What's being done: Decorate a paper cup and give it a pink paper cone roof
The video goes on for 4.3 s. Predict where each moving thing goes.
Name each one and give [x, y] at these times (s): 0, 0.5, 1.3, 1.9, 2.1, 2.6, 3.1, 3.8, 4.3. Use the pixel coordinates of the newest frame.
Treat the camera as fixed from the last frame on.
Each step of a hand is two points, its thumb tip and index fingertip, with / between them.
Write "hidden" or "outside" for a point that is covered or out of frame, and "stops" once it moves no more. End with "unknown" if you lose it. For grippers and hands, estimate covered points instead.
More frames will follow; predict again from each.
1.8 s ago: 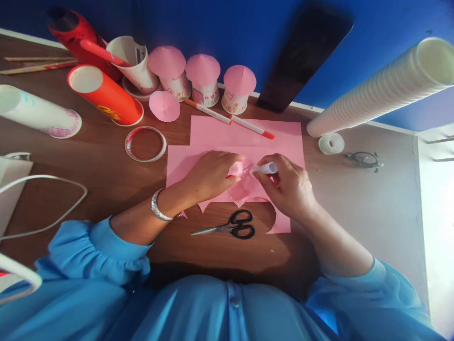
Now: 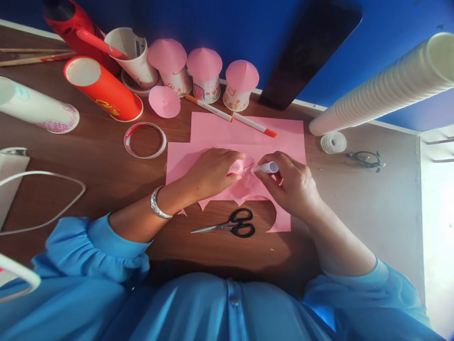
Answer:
white glue tube: [267, 168] [263, 172] [259, 169] [291, 143] [290, 139] [304, 135] [276, 151] [255, 169] [254, 169]
small pink paper circle: [238, 168] [238, 168] [238, 168] [239, 162] [240, 151] [228, 137] [240, 140] stops
left hand: [240, 170]/[245, 166] [237, 170]/[245, 160] [240, 170]/[245, 161] [235, 167]/[244, 156] [238, 162]/[242, 146] [231, 147]/[225, 127] [219, 169]/[204, 156] [240, 150]/[239, 150] [246, 162]/[243, 154]
right hand: [259, 170]/[259, 168] [256, 171]/[255, 169] [255, 170]/[255, 168] [288, 150]/[298, 143] [288, 148]/[294, 135] [295, 145]/[299, 138] [272, 161]/[271, 145] [255, 179]/[257, 170] [256, 178]/[253, 172]

